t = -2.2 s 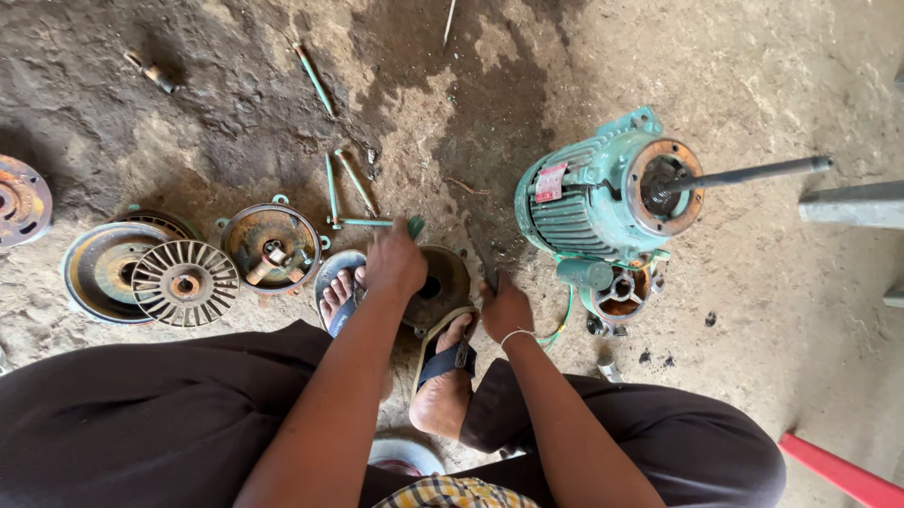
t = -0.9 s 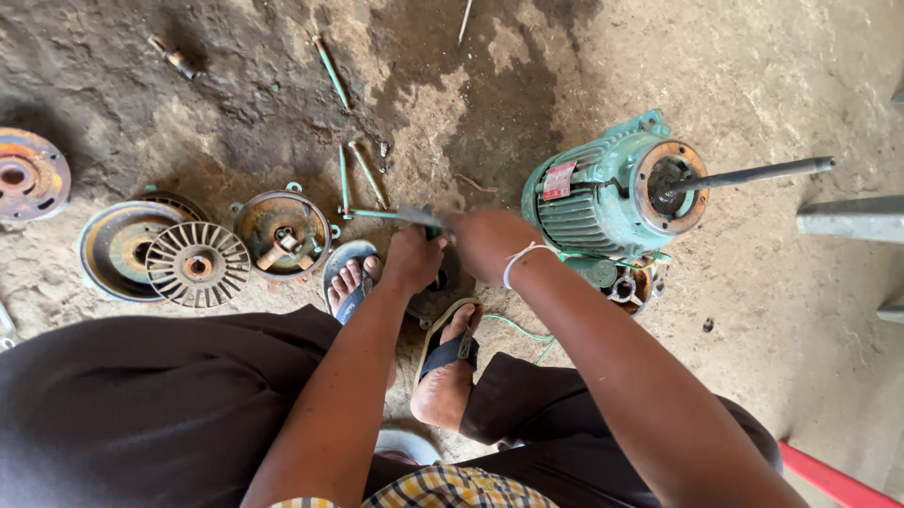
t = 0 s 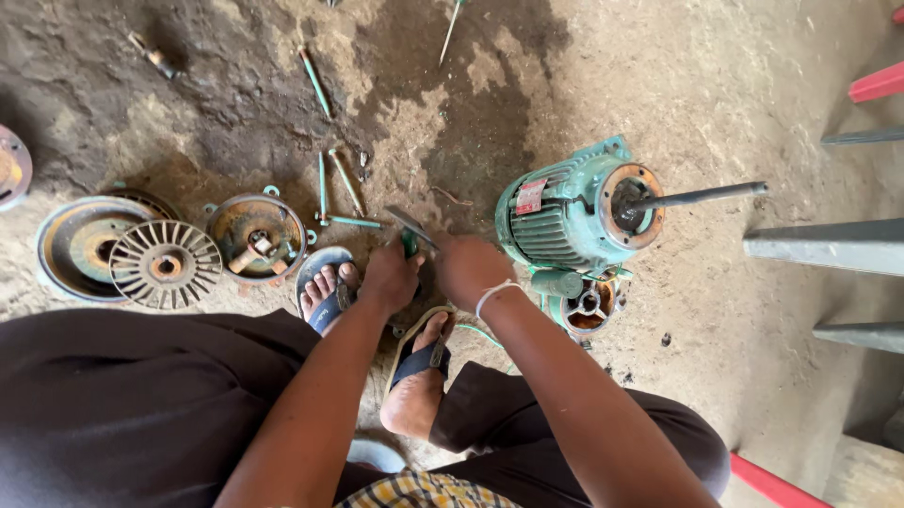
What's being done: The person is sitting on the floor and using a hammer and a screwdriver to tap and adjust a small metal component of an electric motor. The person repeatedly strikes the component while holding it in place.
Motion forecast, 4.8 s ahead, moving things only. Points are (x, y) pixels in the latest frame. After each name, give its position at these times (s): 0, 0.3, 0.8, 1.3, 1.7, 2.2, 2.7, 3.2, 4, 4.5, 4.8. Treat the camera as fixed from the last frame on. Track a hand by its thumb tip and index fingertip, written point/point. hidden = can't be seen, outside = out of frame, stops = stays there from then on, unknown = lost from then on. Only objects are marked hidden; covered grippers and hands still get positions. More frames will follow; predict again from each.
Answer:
green-handled screwdriver: (410, 244) (413, 245) (418, 248) (425, 238) (429, 244) (431, 243) (449, 242) (450, 240) (440, 250) (401, 237) (393, 239)
flat metal file with blue handle: (415, 229) (425, 209) (431, 215) (462, 205) (461, 217) (478, 189) (484, 184) (503, 184) (458, 246) (471, 156) (456, 147)
left hand: (420, 257)/(407, 243) (421, 259)/(410, 241) (426, 261)/(414, 246) (433, 256)/(422, 240) (434, 260)/(425, 240) (434, 261)/(424, 239) (448, 260)/(443, 232) (446, 264)/(441, 241) (439, 268)/(435, 242) (412, 250)/(397, 236) (405, 250)/(392, 240)
right hand: (445, 247)/(430, 205) (443, 250)/(428, 216) (457, 266)/(452, 219) (476, 242)/(477, 198) (468, 246)/(465, 202) (483, 236)/(491, 193) (489, 224)/(499, 180) (501, 232)/(510, 189) (470, 271)/(468, 229) (481, 201)/(485, 153) (469, 188)/(472, 136)

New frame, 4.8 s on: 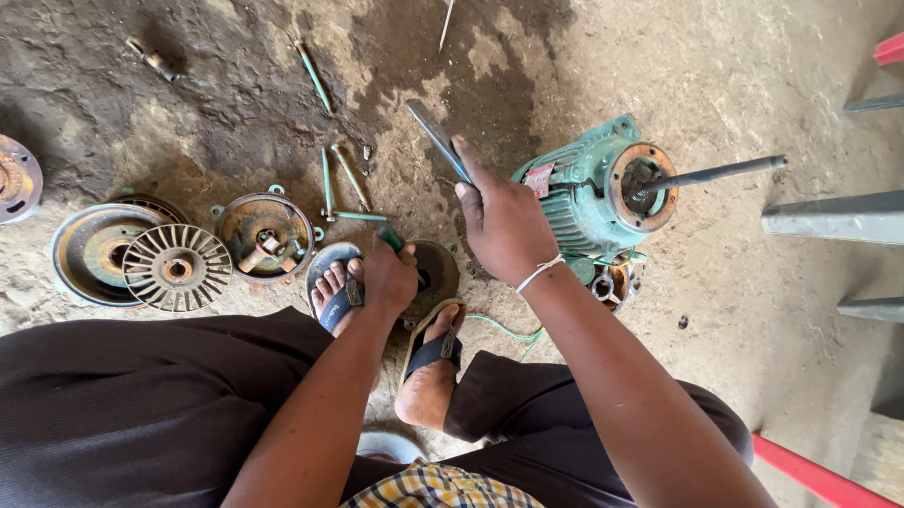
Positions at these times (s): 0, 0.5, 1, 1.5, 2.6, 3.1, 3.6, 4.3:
green-handled screwdriver: (391, 238) (387, 238) (386, 240) (392, 251) (409, 221) (430, 230) (439, 231) (443, 230)
flat metal file with blue handle: (441, 144) (412, 210) (362, 165) (391, 200) (473, 241) (509, 224) (506, 190) (475, 200)
left hand: (404, 250)/(390, 240) (398, 248)/(391, 240) (400, 254)/(388, 247) (409, 257)/(393, 251) (400, 252)/(394, 231) (437, 249)/(426, 229) (441, 251)/(431, 214) (440, 253)/(436, 234)
right hand: (457, 186)/(456, 131) (415, 218)/(396, 183) (404, 216)/(390, 163) (416, 247)/(415, 201) (469, 262)/(479, 263) (496, 254)/(511, 264) (503, 229)/(520, 182) (481, 238)/(489, 195)

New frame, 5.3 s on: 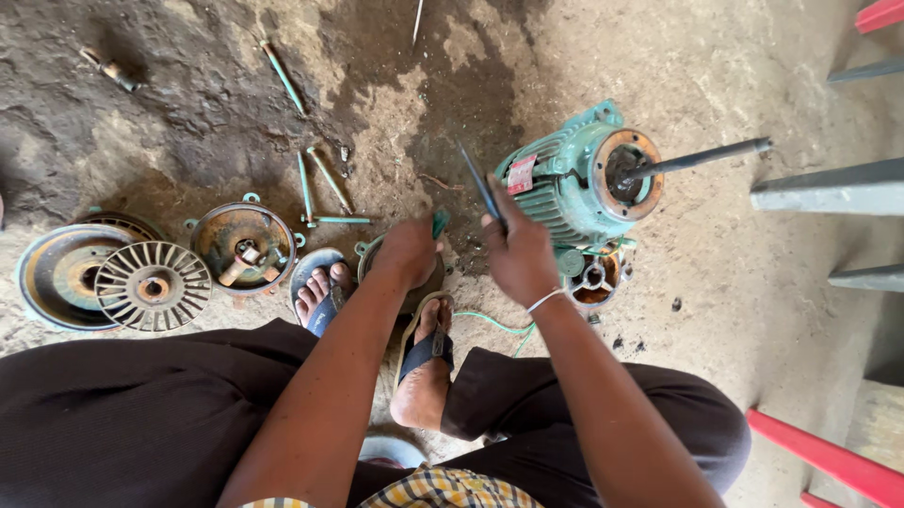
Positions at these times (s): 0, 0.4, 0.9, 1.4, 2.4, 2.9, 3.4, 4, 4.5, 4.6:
green-handled screwdriver: (438, 223) (438, 223) (436, 220) (434, 224) (407, 220) (377, 191) (367, 216) (421, 183) (426, 195) (425, 195)
flat metal file with blue handle: (480, 185) (476, 189) (481, 184) (454, 225) (459, 157) (458, 206) (444, 233) (465, 229) (474, 156) (487, 132)
left hand: (433, 245)/(427, 223) (437, 245)/(428, 219) (435, 244)/(427, 211) (434, 243)/(425, 215) (421, 236)/(402, 213) (378, 223)/(368, 212) (365, 239)/(355, 218) (433, 198)/(415, 163) (425, 220)/(410, 186) (426, 218)/(411, 186)
right hand: (487, 221)/(494, 179) (479, 218)/(483, 171) (483, 223)/(495, 185) (455, 240)/(443, 191) (469, 204)/(478, 157) (454, 242)/(468, 236) (443, 250)/(455, 245) (464, 254)/(476, 255) (484, 189)/(492, 161) (486, 177)/(499, 137)

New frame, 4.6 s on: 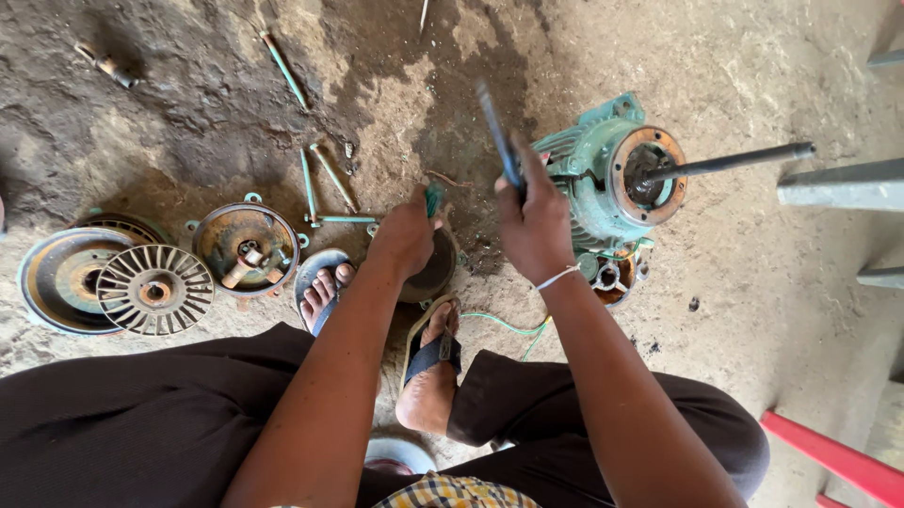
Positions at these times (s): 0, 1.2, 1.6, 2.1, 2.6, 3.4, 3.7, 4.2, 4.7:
green-handled screwdriver: (434, 200) (447, 217) (454, 221) (467, 229) (474, 239) (467, 226) (464, 229) (456, 218) (448, 203)
flat metal file with blue handle: (500, 138) (476, 234) (469, 214) (539, 195) (522, 236) (536, 209) (511, 243) (548, 178) (499, 158)
left hand: (435, 224)/(420, 191) (443, 237)/(442, 216) (443, 246)/(443, 214) (456, 247)/(458, 225) (447, 256)/(466, 232) (460, 250)/(456, 228) (458, 247)/(461, 218) (457, 238)/(451, 202) (449, 226)/(435, 203)
right hand: (498, 186)/(512, 144) (488, 251)/(485, 216) (486, 242)/(480, 202) (526, 230)/(552, 188) (507, 268)/(523, 225) (528, 253)/(550, 214) (505, 265)/(517, 220) (537, 220)/(566, 177) (502, 200)/(514, 147)

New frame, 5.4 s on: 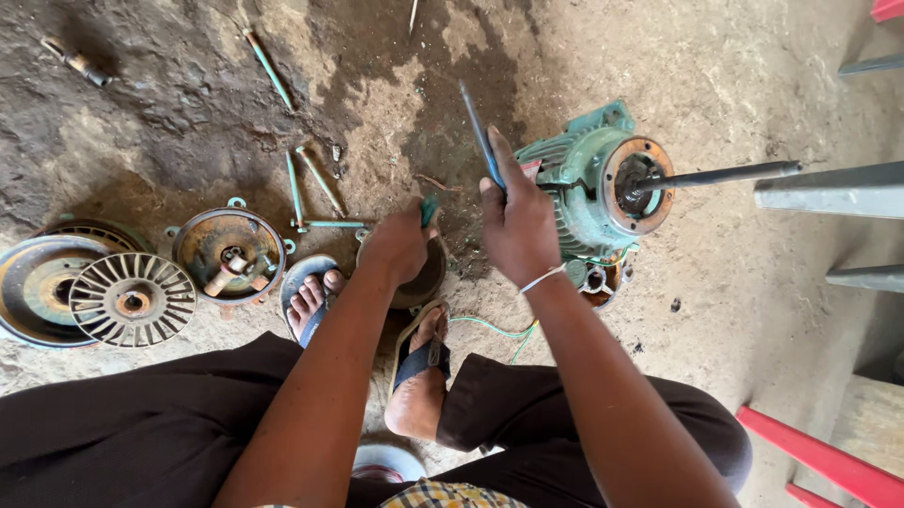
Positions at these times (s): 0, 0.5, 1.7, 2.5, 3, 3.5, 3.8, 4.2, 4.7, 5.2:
green-handled screwdriver: (428, 212) (413, 204) (382, 206) (350, 218) (356, 220) (347, 225) (346, 226) stops
flat metal file with blue handle: (480, 135) (464, 120) (397, 166) (360, 201) (346, 189) (314, 169) (293, 180) (268, 125) (321, 224) (272, 177)
left hand: (434, 225)/(423, 210) (421, 221)/(405, 206) (403, 216)/(370, 199) (376, 221)/(348, 221) (375, 222)/(351, 220) (373, 224)/(346, 230) (368, 227)/(347, 226) (367, 227)/(328, 236) (369, 231)/(350, 237) (366, 233)/(348, 236)
right hand: (485, 187)/(493, 132) (471, 154)/(476, 98) (416, 194)/(395, 152) (385, 206)/(360, 172) (377, 199)/(334, 167) (371, 214)/(336, 174) (356, 209)/(315, 175) (344, 175)/(304, 122) (361, 235)/(331, 207) (340, 217)/(299, 169)

